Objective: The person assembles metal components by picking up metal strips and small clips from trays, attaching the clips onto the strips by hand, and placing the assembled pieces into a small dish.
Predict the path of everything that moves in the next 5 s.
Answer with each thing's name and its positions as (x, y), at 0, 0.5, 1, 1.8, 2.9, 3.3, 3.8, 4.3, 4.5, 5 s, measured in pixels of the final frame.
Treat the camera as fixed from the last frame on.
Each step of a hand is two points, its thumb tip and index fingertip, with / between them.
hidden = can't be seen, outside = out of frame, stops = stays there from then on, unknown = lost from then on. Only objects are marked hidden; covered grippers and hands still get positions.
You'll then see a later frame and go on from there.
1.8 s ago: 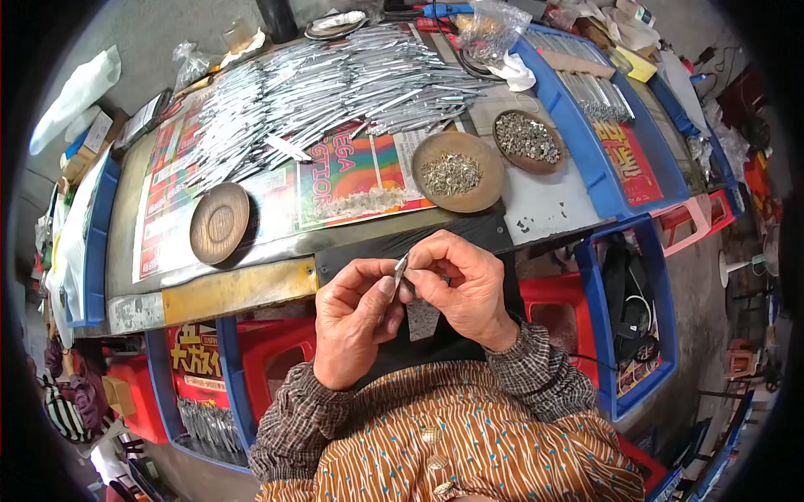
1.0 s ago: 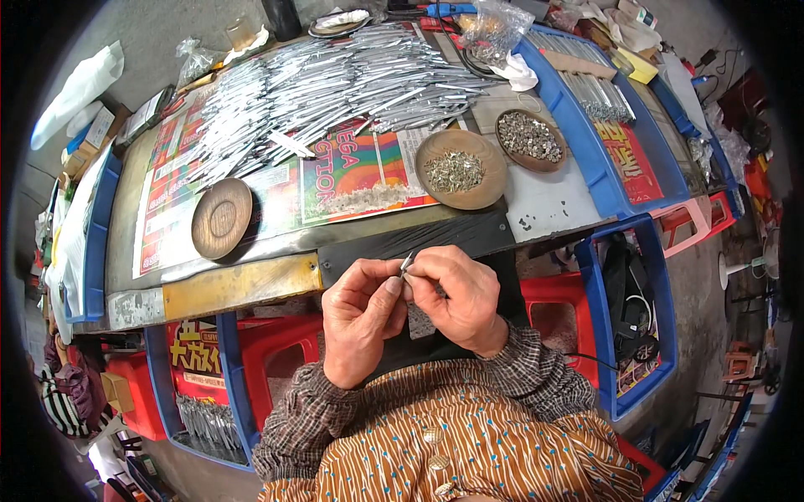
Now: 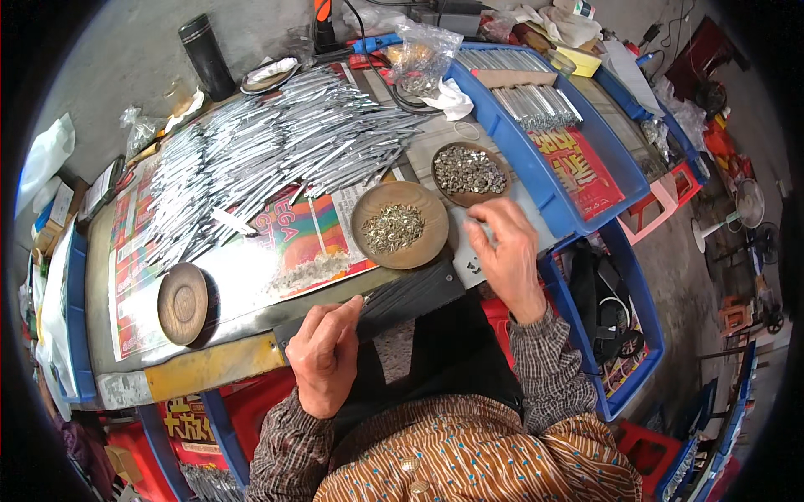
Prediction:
silver metal pen-like strip: (362, 302) (362, 302) (356, 311) (363, 333) (366, 333) (356, 332) (365, 340) (356, 335) stops
left hand: (347, 318)/(354, 304) (343, 323)/(358, 300) (343, 326)/(346, 313) (359, 347)/(357, 330) (353, 347)/(357, 339) (339, 345)/(346, 337) (359, 347)/(360, 338) (352, 344)/(352, 338) stops
right hand: (467, 227)/(473, 210) (471, 216)/(480, 189) (458, 230)/(463, 224) (372, 338)/(372, 329) (381, 336)/(389, 323) (376, 337)/(376, 322) (370, 348)/(371, 332) (364, 345)/(366, 332) (365, 340)/(367, 328) (362, 337)/(370, 329)

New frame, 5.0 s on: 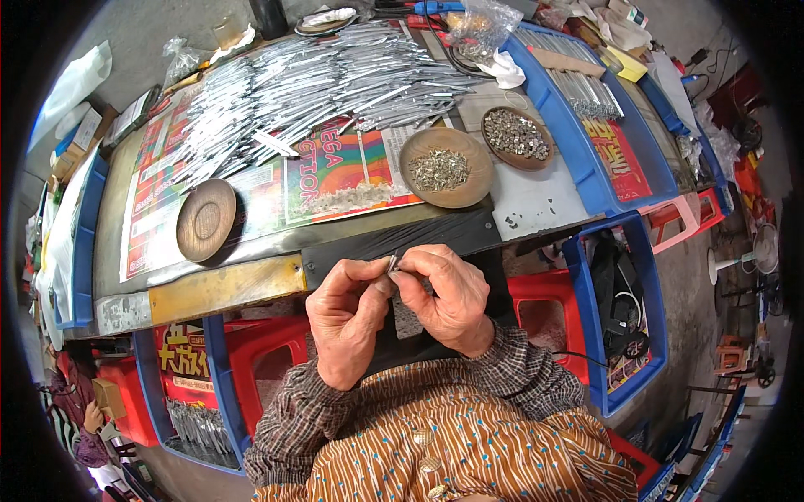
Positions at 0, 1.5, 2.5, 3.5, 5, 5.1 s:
silver metal pen-like strip: (391, 266) (343, 270) (278, 234) (217, 197) (205, 215) (205, 215)
left hand: (384, 280)/(387, 266) (326, 295)/(340, 273) (271, 246)/(275, 236) (205, 204)/(207, 200) (296, 162)/(304, 150) (295, 165)/(303, 152)
right hand: (395, 270)/(405, 260) (422, 235)/(432, 213) (427, 241)/(433, 232) (439, 219)/(443, 188) (439, 220)/(439, 195) (440, 220)/(438, 196)

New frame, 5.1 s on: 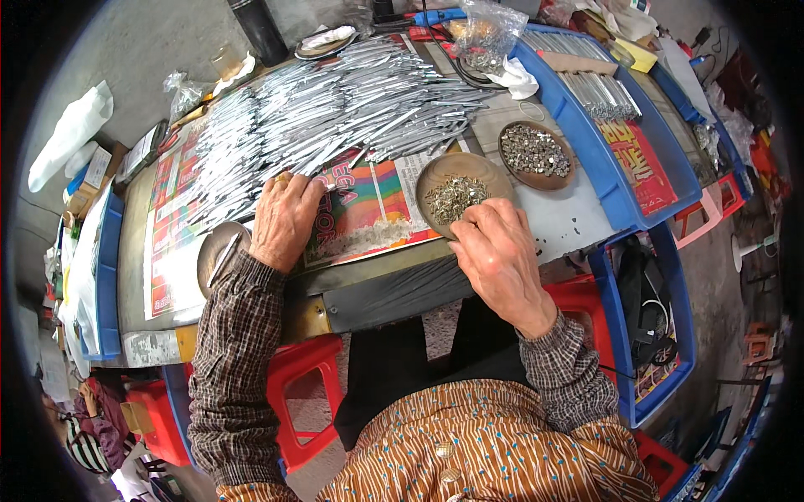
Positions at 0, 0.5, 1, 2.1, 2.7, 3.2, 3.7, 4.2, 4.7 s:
silver metal pen-like strip: hidden (338, 255) (414, 310) (424, 311) (433, 283) (430, 279) (421, 281) (426, 301) (423, 310)
left hand: (310, 200)/(317, 186) (341, 245)/(345, 232) (403, 314)/(413, 298) (415, 318)/(421, 301) (413, 299)/(430, 277) (403, 302)/(421, 277) (405, 294)/(412, 280) (416, 315)/(418, 296) (415, 321)/(417, 305)
right hand: (461, 249)/(458, 227) (457, 243)/(462, 237) (429, 305)/(432, 298) (425, 306)/(422, 293) (480, 257)/(480, 245) (521, 192)/(528, 169) (526, 195)/(528, 190) (438, 303)/(438, 295) (429, 314)/(432, 305)

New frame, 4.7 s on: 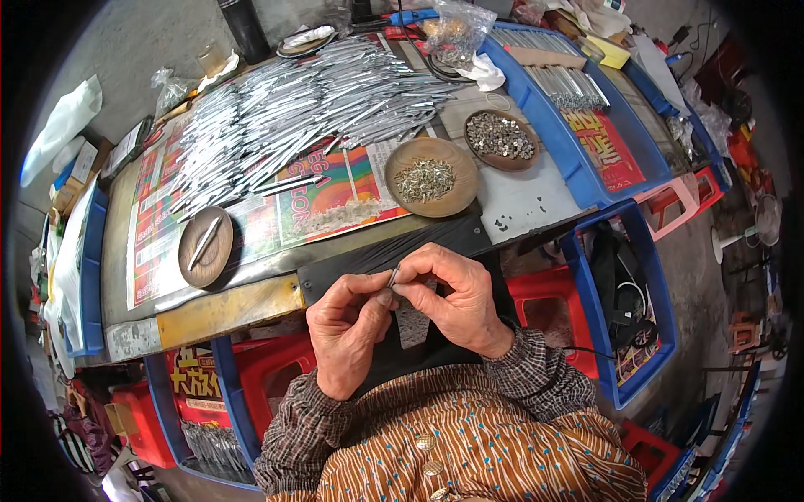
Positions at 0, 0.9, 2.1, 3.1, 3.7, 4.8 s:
silver metal pen-like strip: (392, 279) (394, 280) (385, 273) (388, 273) (386, 282) (361, 280)
left hand: (385, 293)/(387, 278) (384, 294)/(388, 281) (378, 288)/(379, 273) (381, 293)/(384, 276) (380, 296)/(383, 279) (347, 298)/(353, 283)
right hand: (399, 286)/(401, 276) (399, 283)/(411, 269) (393, 282)/(399, 268) (386, 284)/(401, 274) (387, 276)/(395, 242) (397, 263)/(404, 242)

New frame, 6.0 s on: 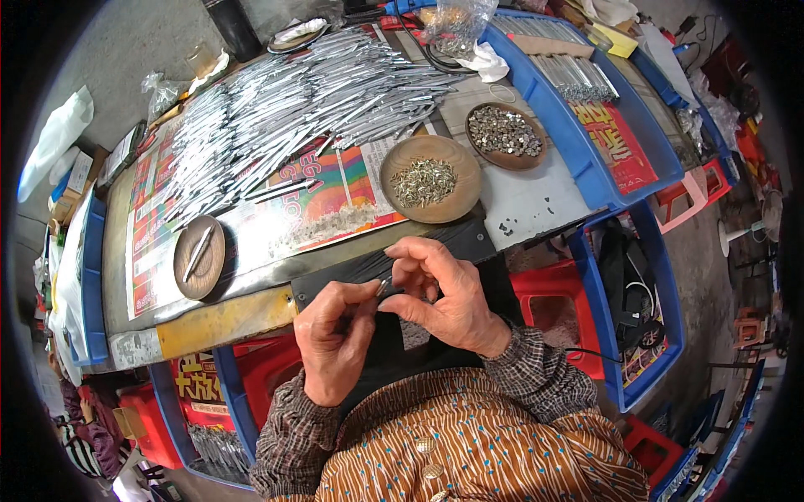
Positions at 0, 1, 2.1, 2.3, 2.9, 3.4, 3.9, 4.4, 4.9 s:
silver metal pen-like strip: (382, 287) (339, 290) (385, 254) (376, 272) (381, 288) (381, 287) (331, 254) (331, 245) (332, 241)
left hand: (363, 306)/(369, 291) (321, 315)/(333, 293) (373, 277)/(380, 257) (364, 287)/(369, 273) (367, 307)/(370, 291) (369, 308)/(368, 292) (318, 273)/(322, 260) (319, 266)/(323, 255) (319, 261)/(322, 247)
right hand: (381, 306)/(391, 247) (398, 275)/(402, 249) (400, 277)/(403, 260) (390, 290)/(394, 277) (379, 299)/(392, 289) (379, 296)/(390, 291) (388, 282)/(402, 279) (392, 283)/(406, 277) (394, 277)/(407, 272)

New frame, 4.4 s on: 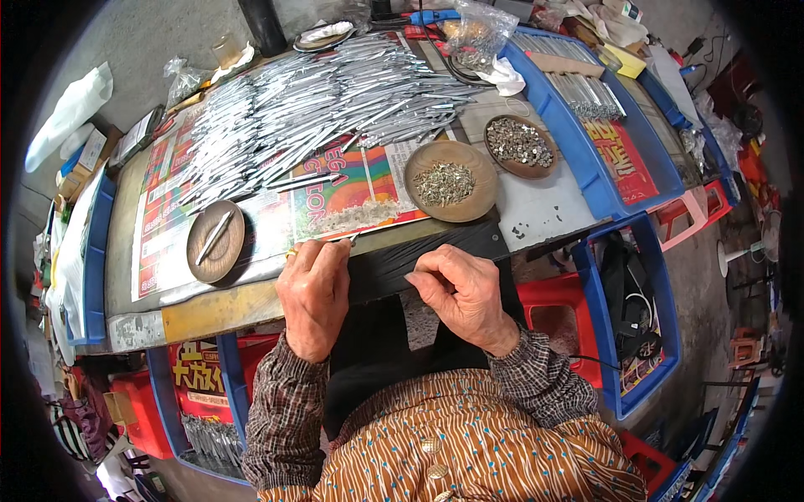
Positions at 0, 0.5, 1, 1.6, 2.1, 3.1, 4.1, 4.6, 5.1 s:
silver metal pen-like strip: (350, 238) (351, 234) (352, 235) (355, 233) (359, 226) (354, 208) (353, 212) (358, 218) (360, 222)
left hand: (337, 259)/(342, 247) (337, 253)/(341, 239) (337, 255)/(343, 240) (340, 252)/(344, 239) (346, 245)/(348, 234) (343, 226)/(346, 213) (344, 230)/(350, 216) (346, 233)/(350, 221) (346, 236)/(349, 224)

